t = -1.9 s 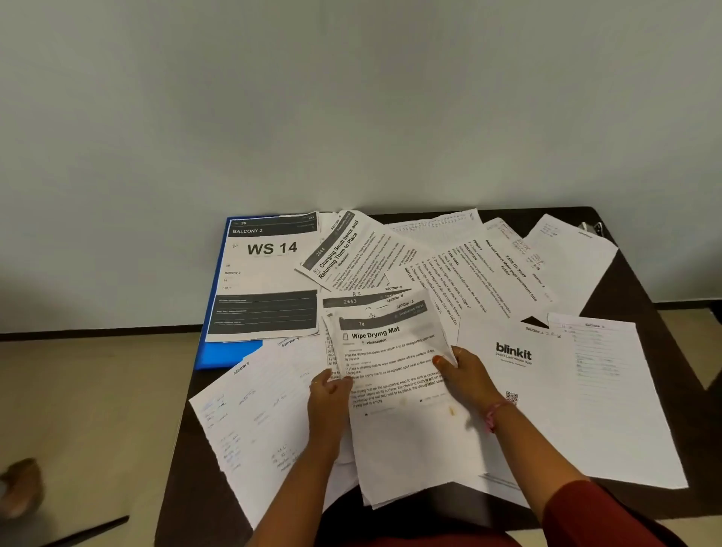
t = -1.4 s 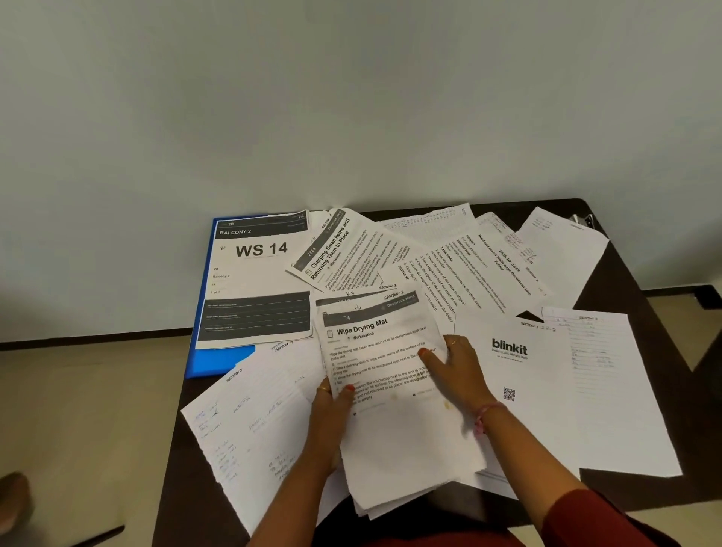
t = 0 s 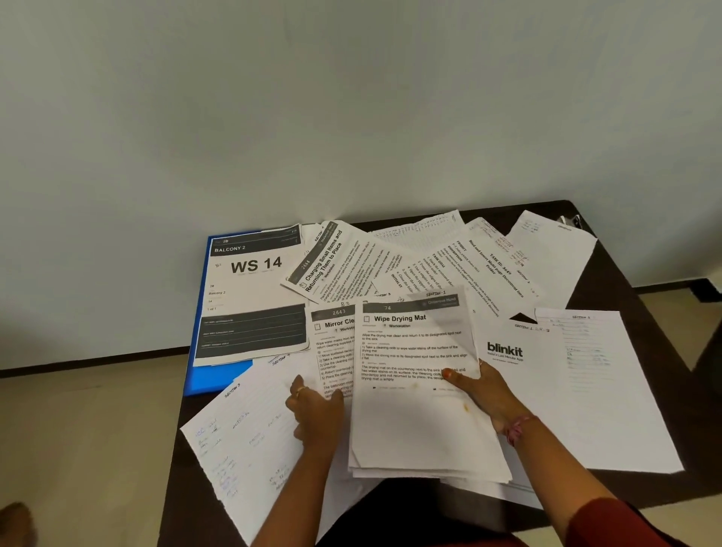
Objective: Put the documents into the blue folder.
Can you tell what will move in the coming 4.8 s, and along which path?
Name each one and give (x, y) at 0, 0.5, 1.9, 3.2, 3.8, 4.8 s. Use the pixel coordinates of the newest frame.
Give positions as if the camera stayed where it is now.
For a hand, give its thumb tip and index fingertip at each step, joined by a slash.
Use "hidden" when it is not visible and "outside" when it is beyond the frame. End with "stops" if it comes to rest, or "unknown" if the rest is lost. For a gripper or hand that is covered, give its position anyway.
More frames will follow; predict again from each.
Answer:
Wipe Drying Mat paper stack: (423, 383) (433, 392) (504, 350) (471, 347) (412, 299) (338, 290)
Mirror Cleaning sheet: (336, 361) (345, 371) (408, 345) hidden (441, 334) (441, 334)
left hand: (341, 389)/(302, 379) (351, 390)/(312, 380) (386, 359)/(383, 358) (428, 345)/(424, 331) (380, 329)/(362, 316) (289, 301)/(283, 295)
right hand: (442, 372)/(445, 357) (454, 381)/(456, 366) (538, 342)/(531, 326) (525, 308)/(508, 304) (469, 301)/(467, 291) (387, 290)/(380, 287)

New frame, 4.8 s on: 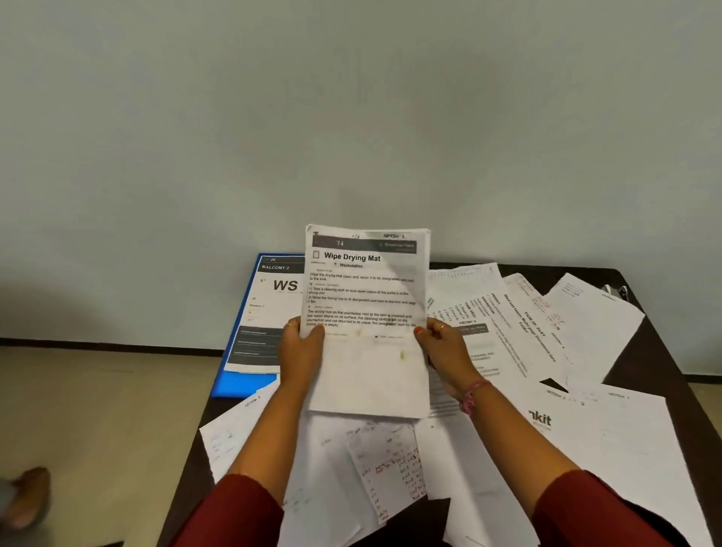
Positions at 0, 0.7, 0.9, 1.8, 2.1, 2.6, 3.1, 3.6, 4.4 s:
Wipe Drying Mat paper stack: (367, 321) (294, 331) (288, 329) (291, 331) (287, 327) stops
blinkit sheet: (502, 462) (502, 462) (502, 462) (502, 462) (502, 462) (502, 462) (502, 462) (566, 493) (679, 466)
left hand: (320, 325)/(316, 318) (235, 343)/(245, 339) (231, 333)/(238, 331) (241, 317)/(223, 315) (271, 312)/(254, 303) (377, 392)/(367, 369) (442, 433)/(402, 395) (443, 438)/(415, 400) (464, 443)/(428, 403)
right hand: (414, 330)/(407, 326) (331, 332)/(326, 325) (325, 327)/(328, 323) (330, 333)/(343, 322) (361, 339)/(357, 330) (438, 390)/(438, 376) (555, 450)/(565, 425) (566, 451)/(598, 429) (696, 422)/(686, 414)

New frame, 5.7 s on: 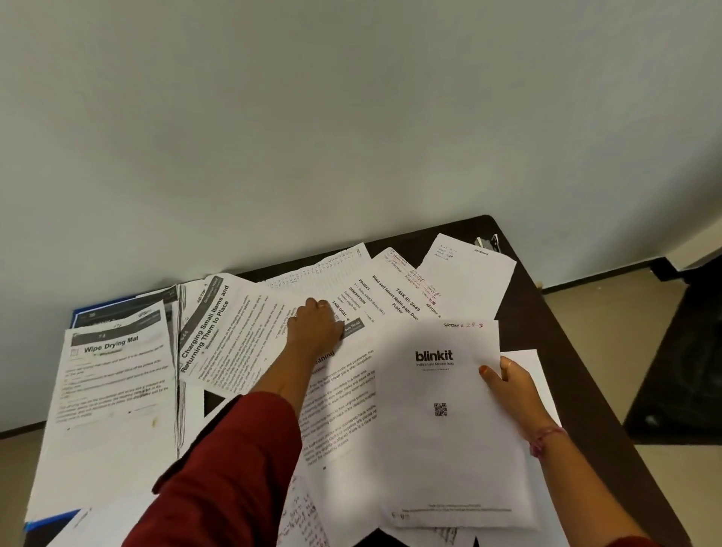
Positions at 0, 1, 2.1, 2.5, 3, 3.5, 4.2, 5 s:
Mirror Cleaning sheet: (341, 417) (341, 417) (341, 417) (341, 417) (341, 417) (306, 392) hidden hidden
blinkit sheet: (446, 420) (443, 416) (470, 521) (464, 521) (446, 532) (406, 506) (355, 436) (337, 425)
Task ID printed sheet: (367, 302) (366, 250) (383, 352) (376, 360) (369, 389) (352, 379) hidden hidden
left hand: (341, 319)/(324, 307) (314, 232)/(315, 227) (341, 462)/(347, 449) (348, 483)/(350, 465) (356, 523)/(360, 506) (322, 496)/(328, 501) (301, 458)/(299, 459) (280, 447)/(279, 438)
right hand: (482, 366)/(478, 361) (481, 353)/(475, 340) (483, 402)/(476, 397) (482, 399)/(473, 393) (465, 421)/(460, 409) (429, 404)/(424, 398) (381, 354)/(384, 358) (369, 358)/(385, 373)

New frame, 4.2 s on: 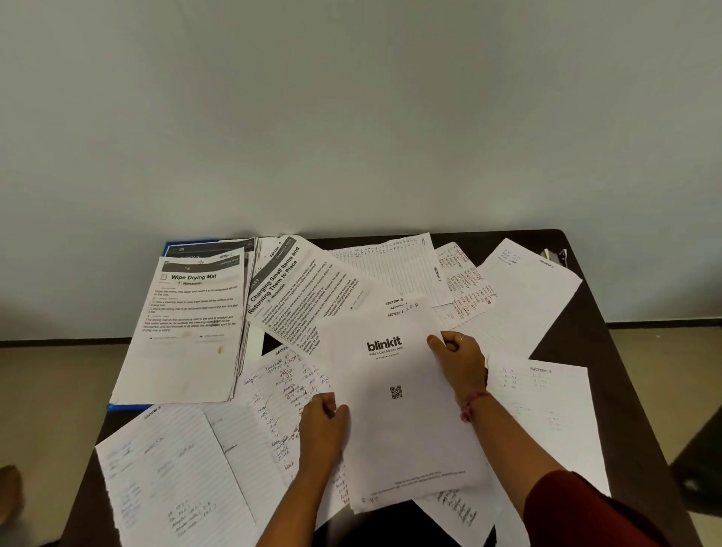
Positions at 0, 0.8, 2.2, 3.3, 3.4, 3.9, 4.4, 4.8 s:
blinkit sheet: (400, 400) (385, 387) (445, 386) (386, 438) (384, 438) (375, 433) (330, 384) (294, 353)
Charging Small Items sheet: (307, 291) (307, 291) (326, 334) hidden hidden hidden hidden hidden
left hand: (343, 411)/(342, 410) (325, 396)/(323, 390) (336, 388)/(339, 381) (330, 445)/(323, 439) (330, 449)/(323, 441) (312, 446)/(316, 425) (295, 399)/(275, 368) (259, 375)/(232, 348)
right hand: (431, 336)/(433, 341) (422, 336)/(435, 352) (481, 358)/(476, 356) (428, 399)/(439, 388) (426, 402)/(439, 387) (425, 399)/(436, 384) (390, 368)/(391, 350) (362, 347)/(364, 331)

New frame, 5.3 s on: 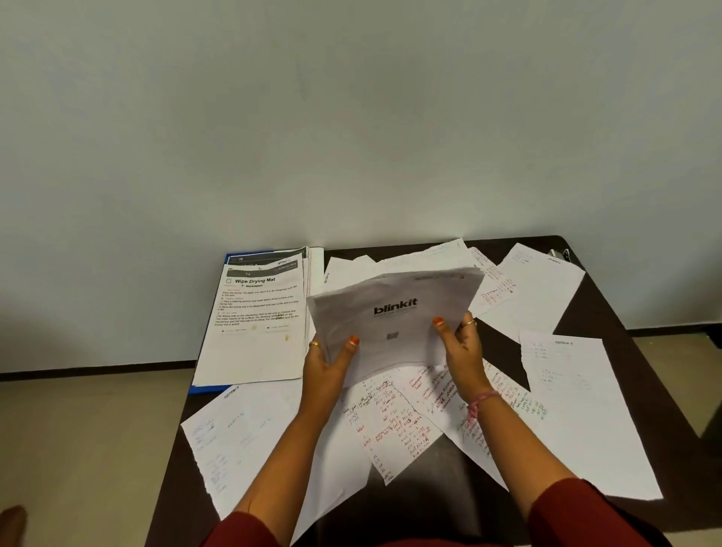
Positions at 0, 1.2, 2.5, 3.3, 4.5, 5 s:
blinkit sheet: (394, 327) (373, 317) (258, 329) stops
lined sheet with blue notes: (237, 445) (237, 445) (237, 445) (237, 445) (302, 462) (337, 461)
mostly blank lined sheet: (321, 411) (321, 411) (321, 411) (321, 411) (403, 497) (444, 497)
sheet with red and blue handwriting: (386, 423) (386, 423) (386, 423) (386, 423) (386, 423) (371, 394)
left hand: (354, 340)/(337, 325) (345, 363)/(341, 356) (206, 349)/(202, 351) (259, 380)/(253, 365) (399, 498)/(375, 449) (448, 510)/(425, 435)
right hand: (435, 322)/(444, 302) (426, 327)/(421, 319) (299, 347)/(301, 341) (353, 340)/(351, 333) (419, 413)/(439, 383) (407, 431)/(419, 386)

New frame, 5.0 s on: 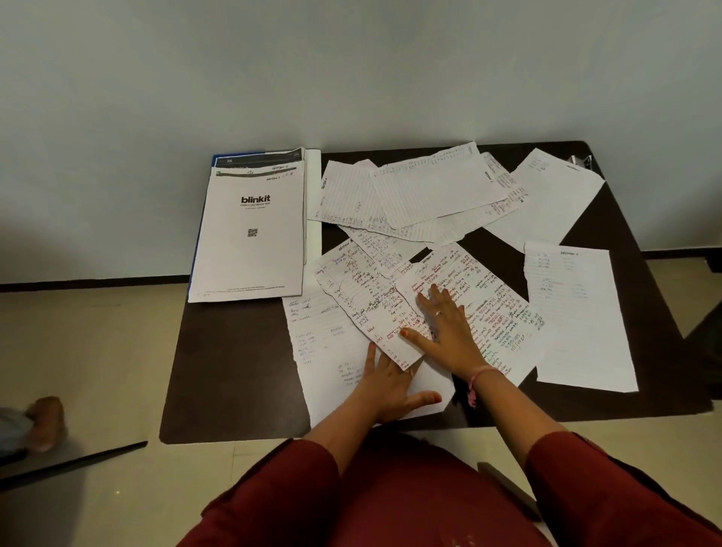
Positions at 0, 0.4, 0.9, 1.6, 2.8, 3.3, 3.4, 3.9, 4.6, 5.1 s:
lined sheet with blue notes: (336, 355) (342, 360) (335, 348) (350, 324) stops
mostly blank lined sheet: (438, 386) (445, 388) (412, 400) (430, 382) (430, 382) (430, 382) (430, 382) (430, 382) hidden hidden
sheet with red and blue handwriting: (370, 299) (368, 296) (370, 289) (444, 267) (461, 308) (447, 304) (445, 306) (459, 302) stops
lined sheet with red handwriting: (487, 203) (487, 203) (487, 203) (487, 203) (487, 203) (487, 203) (487, 203) (487, 203) (507, 195) (528, 202)
left hand: (440, 395)/(422, 336) (437, 381)/(423, 332) (396, 375)/(395, 349) (398, 393)/(380, 331) (395, 379)/(380, 320) (408, 336)/(387, 311) (422, 324)/(399, 305) (492, 272)/(470, 247) (544, 240)/(499, 224) (569, 251)/(531, 228)
right hand: (406, 330)/(419, 291) (407, 320)/(418, 297) (363, 312)/(361, 282) (472, 250)/(472, 225) (430, 321)/(429, 303) (481, 298)/(490, 285) (498, 296)/(507, 283) (536, 278)/(537, 263) (551, 236)/(565, 224) (554, 233)/(563, 226)

